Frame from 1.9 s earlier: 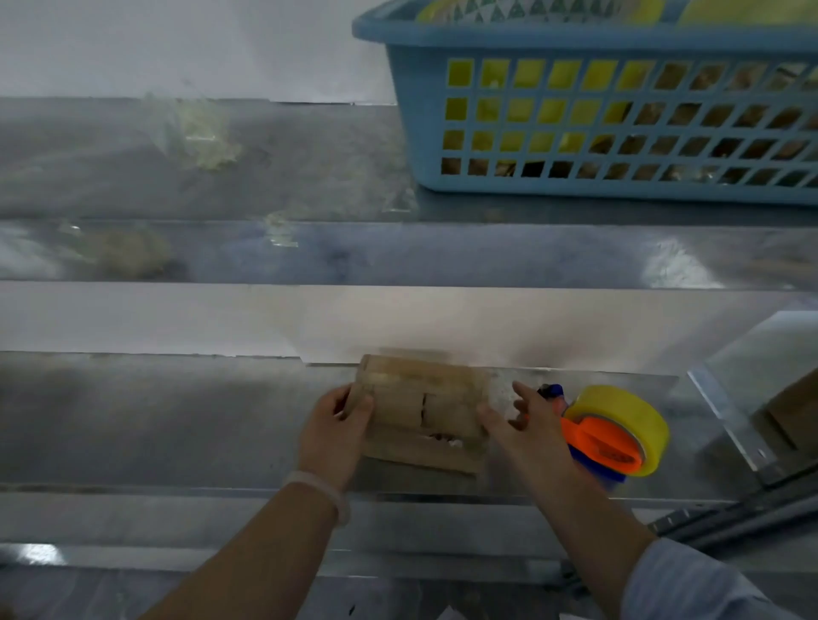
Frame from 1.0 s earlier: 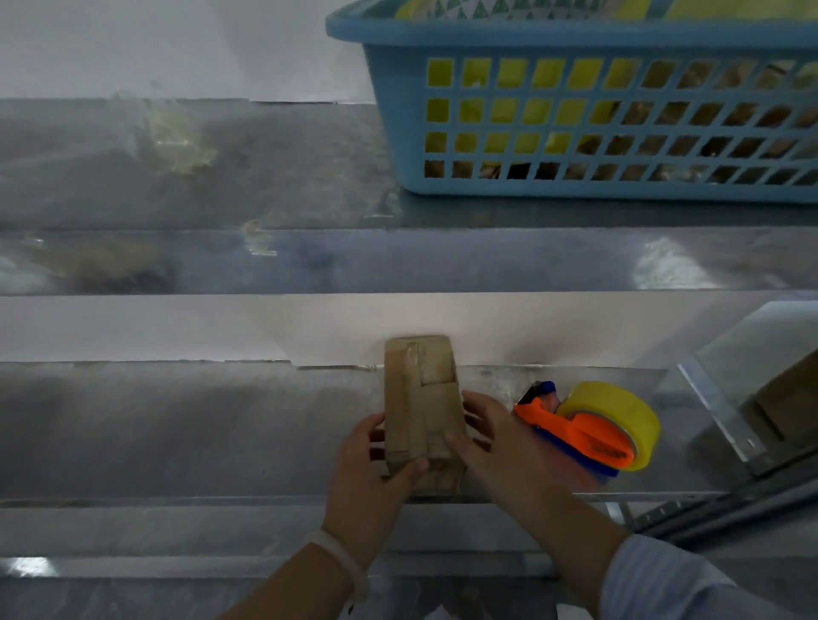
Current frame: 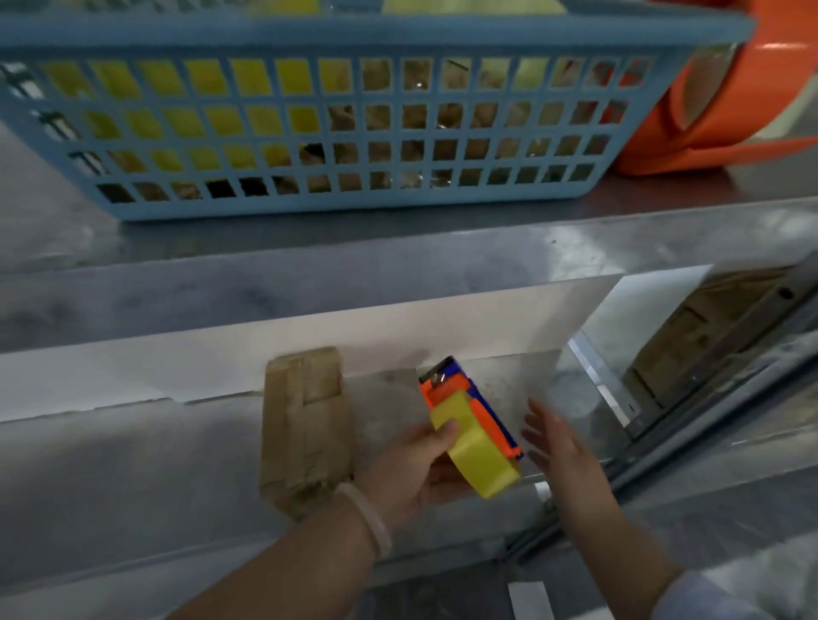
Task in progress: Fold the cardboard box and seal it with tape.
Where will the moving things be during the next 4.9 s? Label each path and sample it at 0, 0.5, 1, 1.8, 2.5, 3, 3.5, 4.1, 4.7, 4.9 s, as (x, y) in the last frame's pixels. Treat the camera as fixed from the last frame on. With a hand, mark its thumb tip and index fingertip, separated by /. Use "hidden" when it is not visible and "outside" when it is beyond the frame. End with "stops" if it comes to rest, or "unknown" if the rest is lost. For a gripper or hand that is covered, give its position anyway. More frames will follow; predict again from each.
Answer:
orange and blue tape dispenser with yellow tape roll: (472, 427) (463, 413) (398, 462) (357, 480) (412, 465) (409, 470) (432, 457) (403, 468) (495, 385) (486, 401)
left hand: (461, 424)/(473, 431) (394, 425)/(420, 419) (339, 422)/(357, 423) (296, 432)/(308, 445) (263, 477)/(279, 475) (235, 466)/(257, 454) (327, 477)/(333, 459) (329, 477)/(332, 462) (325, 482)/(331, 459) (321, 481)/(329, 459)
right hand: (546, 410)/(527, 397) (506, 384)/(460, 378) (414, 456)/(397, 405) (386, 476)/(354, 417) (426, 460)/(403, 420) (422, 460)/(401, 423) (449, 457)/(422, 414) (400, 459)/(381, 426) (496, 422)/(482, 386) (493, 448)/(468, 415)

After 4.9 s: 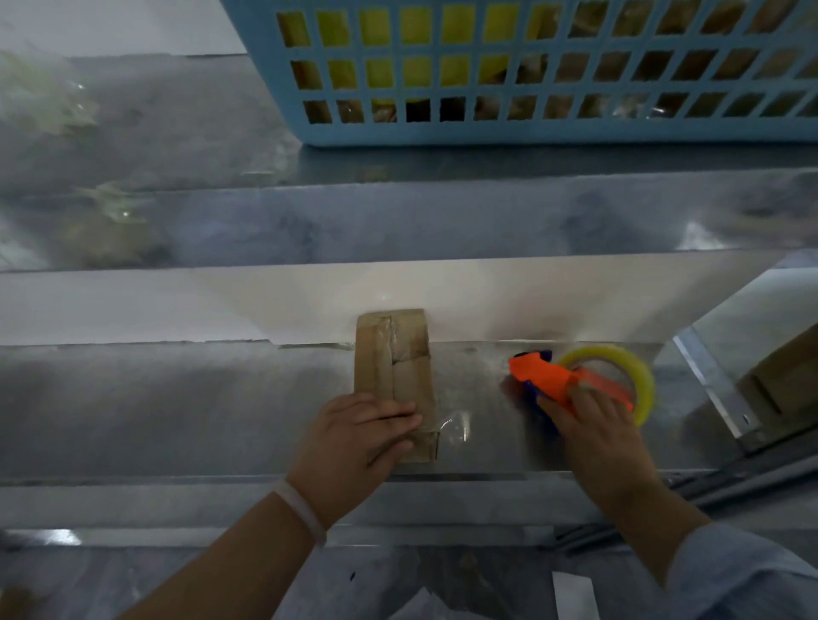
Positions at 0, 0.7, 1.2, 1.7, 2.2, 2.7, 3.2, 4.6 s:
small brown cardboard box: (395, 380) (393, 383) (393, 380) (394, 385) (386, 382) (390, 383) (395, 394) (397, 415)
orange and blue tape dispenser with yellow tape roll: (583, 386) (566, 399) stops
left hand: (413, 437)/(421, 418) (413, 437)/(423, 422) (390, 437)/(396, 415) (335, 407)/(320, 378) (357, 402)/(382, 396) (356, 396)/(380, 386) (358, 401)/(344, 347) (342, 408)/(332, 379)
right hand: (582, 437)/(557, 398) (444, 409)/(442, 390) (434, 434)/(426, 401) (446, 410)/(445, 380) (417, 400)/(404, 391) (424, 398)/(408, 389) (462, 387)/(444, 390) (425, 412)/(457, 354)

